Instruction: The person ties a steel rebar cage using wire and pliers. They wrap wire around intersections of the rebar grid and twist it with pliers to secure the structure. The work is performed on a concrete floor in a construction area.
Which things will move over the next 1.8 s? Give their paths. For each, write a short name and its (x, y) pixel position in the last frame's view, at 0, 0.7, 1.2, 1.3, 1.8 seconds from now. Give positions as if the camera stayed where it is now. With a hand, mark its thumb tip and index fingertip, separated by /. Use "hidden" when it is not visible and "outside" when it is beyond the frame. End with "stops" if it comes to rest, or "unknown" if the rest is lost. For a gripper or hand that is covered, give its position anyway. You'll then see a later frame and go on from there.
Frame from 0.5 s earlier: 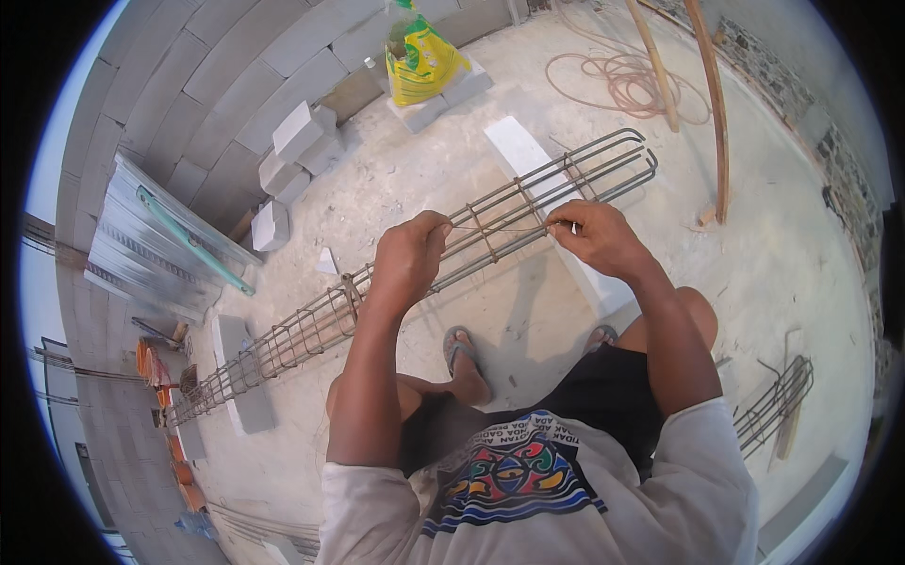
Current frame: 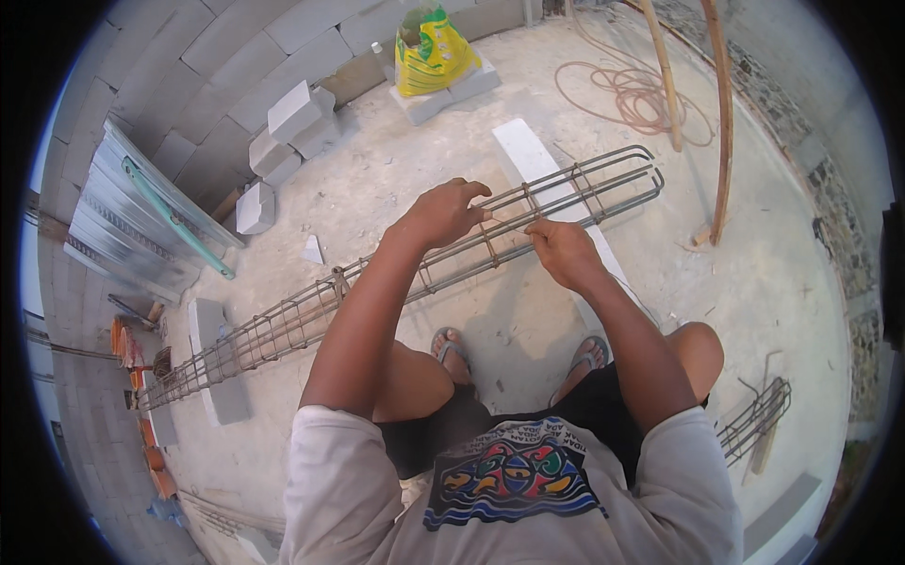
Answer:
short piece of thin tie wire: (506, 223) (502, 239) (487, 239) stops
left hand: (481, 207)/(479, 200) (489, 233)/(489, 233) (480, 226)/(475, 226) (479, 226)/(473, 227) (479, 235)/(473, 238)
right hand: (538, 238)/(534, 236) (520, 243)/(517, 244) (497, 247)/(495, 251) stops

